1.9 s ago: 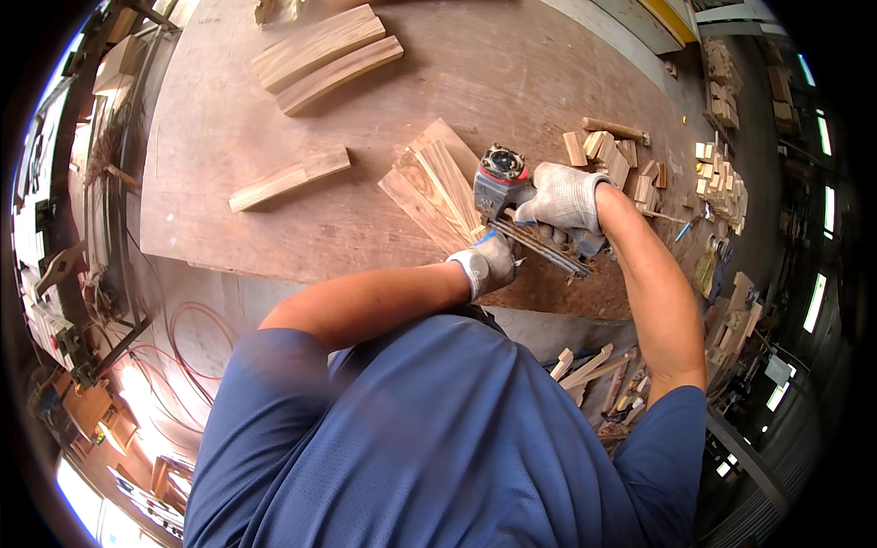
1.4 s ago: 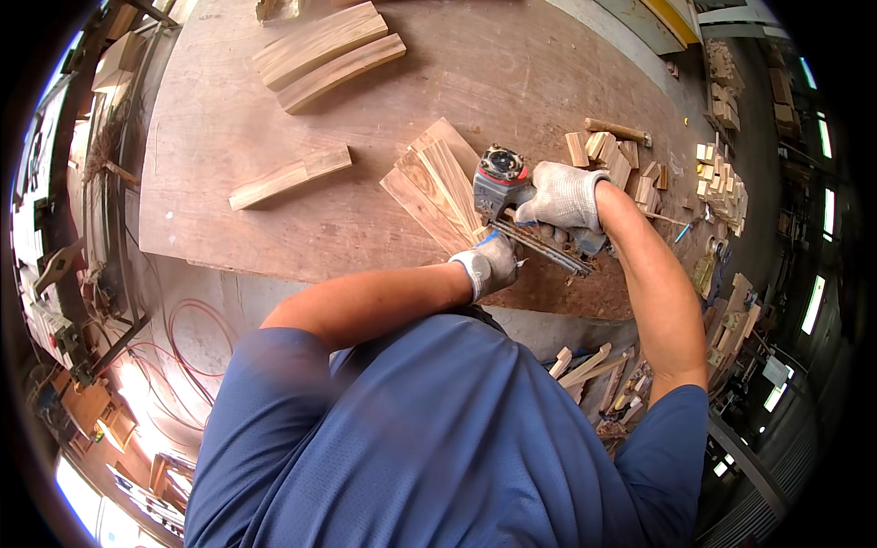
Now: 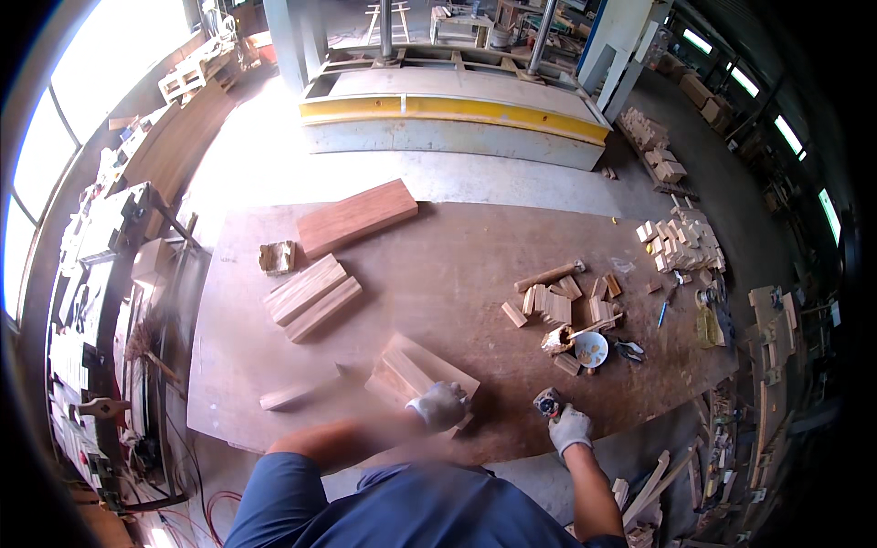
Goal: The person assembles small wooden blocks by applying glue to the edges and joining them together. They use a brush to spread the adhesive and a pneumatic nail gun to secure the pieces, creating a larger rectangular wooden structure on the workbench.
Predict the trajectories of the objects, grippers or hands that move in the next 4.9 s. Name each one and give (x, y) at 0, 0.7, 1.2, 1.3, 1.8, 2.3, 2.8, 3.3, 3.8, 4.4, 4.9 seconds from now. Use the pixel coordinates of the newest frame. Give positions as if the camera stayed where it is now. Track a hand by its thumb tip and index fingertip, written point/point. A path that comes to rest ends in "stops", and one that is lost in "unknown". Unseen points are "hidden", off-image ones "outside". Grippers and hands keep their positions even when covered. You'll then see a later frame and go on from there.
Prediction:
long wooden piece with end block: (415, 378) (410, 377) (404, 388) (397, 399) (312, 403) (311, 399) (340, 350) (337, 357) stops
long wooden piece with end block: (302, 390) (302, 390) (302, 390) (302, 390) (302, 390) (302, 383) (331, 335) (328, 344) stops
long grained wooden plank: hidden hidden hidden hidden (419, 398) (419, 398) (419, 398) (414, 398) (427, 384) (425, 378) (419, 378)
left hand: (458, 411)/(459, 405) (442, 405)/(455, 395) (410, 396)/(417, 384) (395, 405)/(398, 390) (309, 419)/(303, 396) (302, 410)/(298, 370) (330, 368)/(318, 330) (377, 386)/(361, 372) (393, 353)/(381, 348) (445, 380)/(441, 356) (444, 386)/(439, 362)
right hand: (551, 420)/(562, 413) (528, 438)/(552, 411) (536, 437)/(559, 406) (538, 436)/(561, 405) (539, 433)/(562, 404) (540, 433)/(563, 404) (537, 434)/(562, 406) (450, 439)/(457, 434) (461, 422)/(464, 424) (491, 426)/(491, 423) (503, 340)/(513, 327)

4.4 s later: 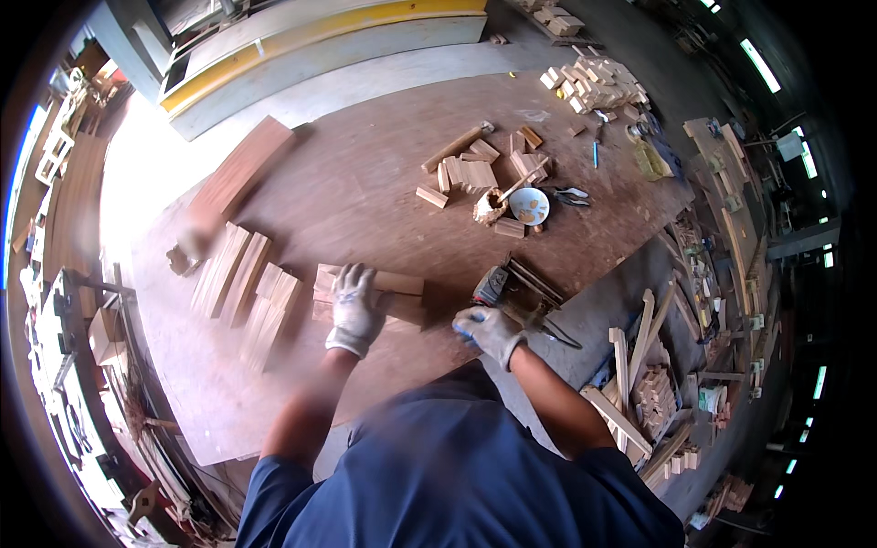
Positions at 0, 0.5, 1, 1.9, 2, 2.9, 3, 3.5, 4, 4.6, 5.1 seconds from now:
grey and red pneumatic nail gun: (504, 289) (504, 289) (504, 289) (507, 292) (506, 292) (553, 262) (556, 259) (552, 253) stops
long grained wooden plank: (370, 300) (364, 304) (363, 305) (352, 303) stops
small wooden block: (432, 196) (431, 201) (421, 212) (408, 209) (408, 210) (415, 257) (429, 252) (461, 258) (460, 254) (458, 242) (466, 232)
long wooden glue brush: (522, 181) (522, 181) (522, 181) (522, 181) (522, 181) (522, 181) (522, 181) (518, 190) (540, 186) (548, 196) (550, 205)
left hand: (389, 294)/(374, 270) (391, 300)/(376, 277) (391, 298)/(378, 277) (416, 222)/(400, 204) (418, 223)/(402, 207) (427, 251)/(416, 229) (434, 253)/(427, 236) (449, 244)/(464, 244) (445, 240)/(464, 240) (444, 233)/(462, 235) (451, 222)/(470, 223)
right hand: (456, 323)/(456, 320) (434, 229)/(440, 213) (430, 246)/(438, 241) (492, 320)/(503, 300) (491, 321)/(502, 300) (548, 282)/(547, 266) (541, 264)/(549, 250) (505, 184)/(511, 192) (539, 177)/(535, 188) (557, 186)/(549, 196) (580, 200)/(566, 207)

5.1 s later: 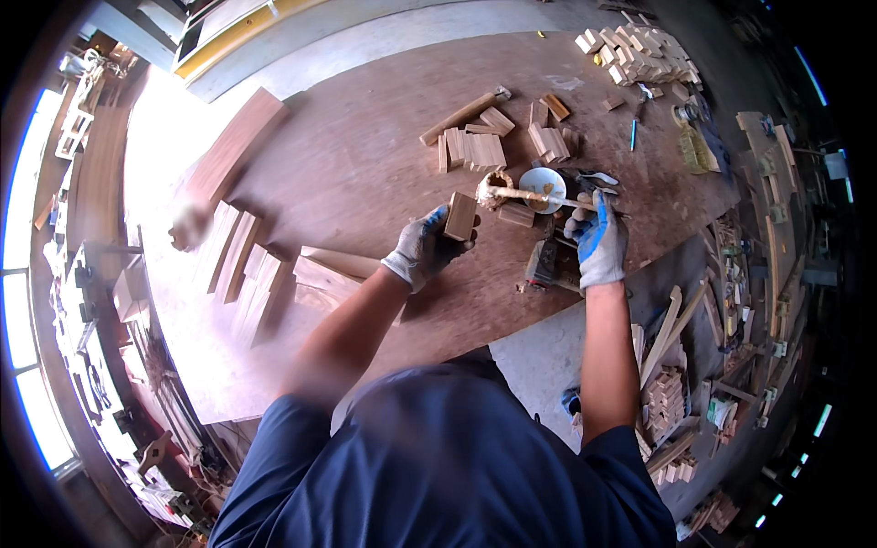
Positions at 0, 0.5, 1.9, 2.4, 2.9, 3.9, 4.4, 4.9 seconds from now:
small wooden block: (460, 216) (460, 224) (449, 218) (447, 211) (446, 217) (443, 214) stops
long wooden glue brush: (554, 200) (535, 210) (541, 232) (521, 268) (530, 234) (504, 256) (488, 266) (467, 273)
left hand: (442, 205)/(467, 205) (440, 209)/(470, 210) (431, 207)/(460, 203) (426, 201)/(454, 197) (426, 204)/(455, 201) (421, 202)/(449, 198) stops
right hand: (598, 193)/(580, 199) (575, 204)/(560, 210) (573, 237)/(562, 229) (550, 276)/(541, 271) (559, 250)/(550, 242) (529, 281)/(519, 270) (513, 298)/(498, 290) (497, 316)/(481, 305)

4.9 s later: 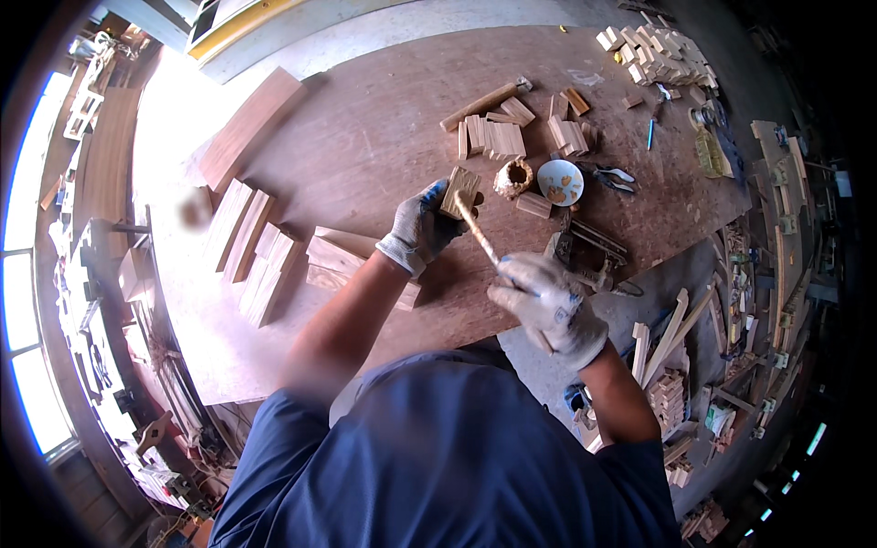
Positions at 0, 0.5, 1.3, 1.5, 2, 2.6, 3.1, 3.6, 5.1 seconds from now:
grey and red pneumatic nail gun: (567, 251) (567, 251) (567, 251) (567, 251) (557, 252) (498, 266) (478, 256) (499, 241) (515, 251)
small wooden block: (460, 193) (449, 188) (417, 244) (421, 263) (436, 289) (443, 297) (401, 312) (372, 299) (406, 286)
long wooden glue brush: (493, 256) (521, 253) (548, 158) stops
left hand: (441, 182)/(467, 180) (432, 179)/(457, 176) (404, 230)/(426, 228) (407, 244)/(431, 244) (422, 275)/(439, 279) (434, 280)/(452, 284) (385, 303)/(411, 295) (357, 292)/(381, 275) (394, 299)/(419, 270)
right hand: (516, 303)/(501, 291) (549, 288)/(538, 278) (517, 177)/(532, 176) (544, 233)/(552, 229) (582, 266)/(584, 263) (507, 294)/(505, 290) (480, 288)/(486, 279) (504, 271)/(506, 266) (515, 290)/(529, 276)

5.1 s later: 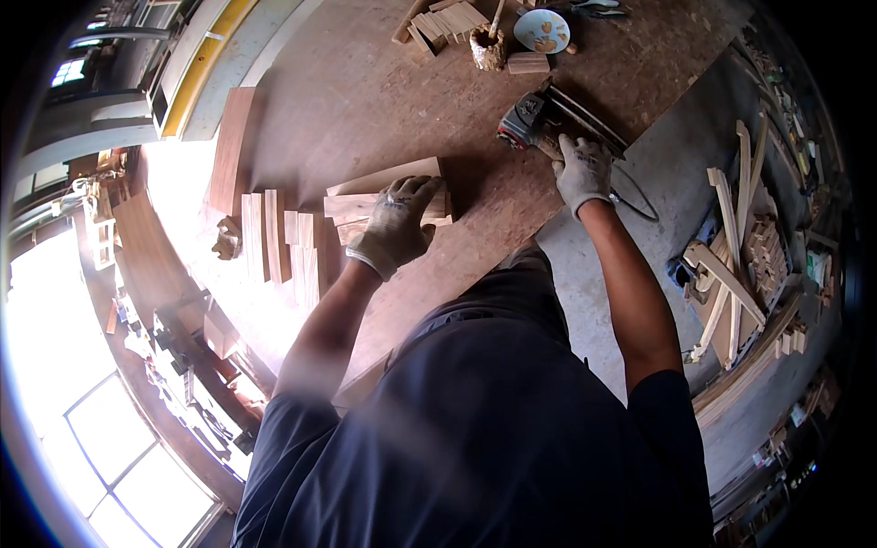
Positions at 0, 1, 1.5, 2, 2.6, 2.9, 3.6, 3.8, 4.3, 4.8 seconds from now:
grey and red pneumatic nail gun: (537, 123) (546, 206) (516, 222) (510, 217) (508, 217) (507, 217) (517, 218) (524, 218) (510, 175) (415, 143)
long grained wooden plank: (377, 205) (383, 208) (381, 208) (380, 207) (379, 208) (380, 207) (379, 207) (383, 205) (386, 202) (400, 199)
left hand: (428, 221)/(438, 180) (438, 220)/(444, 191) (438, 222)/(442, 192) (440, 222)/(446, 194) (437, 221)/(445, 191) (438, 223)/(445, 193) (437, 221)/(442, 193) (440, 216)/(443, 195) (446, 204)/(446, 196) (467, 215)/(466, 195)
right hand: (558, 163)/(564, 141) (547, 236)/(545, 218) (524, 247)/(523, 233) (519, 241)/(517, 222) (518, 239)/(514, 218) (518, 240)/(513, 220) (521, 243)/(523, 222) (530, 242)/(533, 222) (530, 198)/(529, 179) (458, 163)/(463, 142)

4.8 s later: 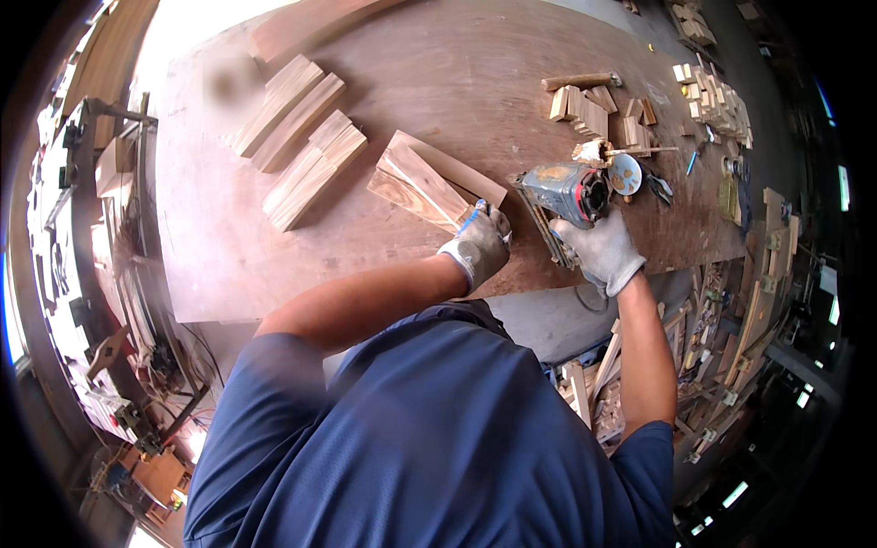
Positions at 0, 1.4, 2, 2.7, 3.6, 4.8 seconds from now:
grey and red pneumatic nail gun: (565, 196) (476, 171) (470, 169) (473, 165) (591, 224) (604, 239)
long grained wooden plank: (432, 188) (431, 188) (435, 188) (433, 189) (425, 186) (517, 203)
small wooden block: hidden hidden hidden hidden (471, 227) (504, 170)
left hand: (490, 248)/(496, 232) (512, 218)/(525, 209) (512, 225)/(527, 216) (504, 239)/(514, 223) (459, 225)/(480, 215) (527, 205)/(525, 177)
right hand: (556, 225)/(559, 210) (494, 198)/(505, 198) (488, 196)/(504, 197) (488, 192)/(504, 191) (583, 246)/(601, 234) (487, 251)/(499, 231)

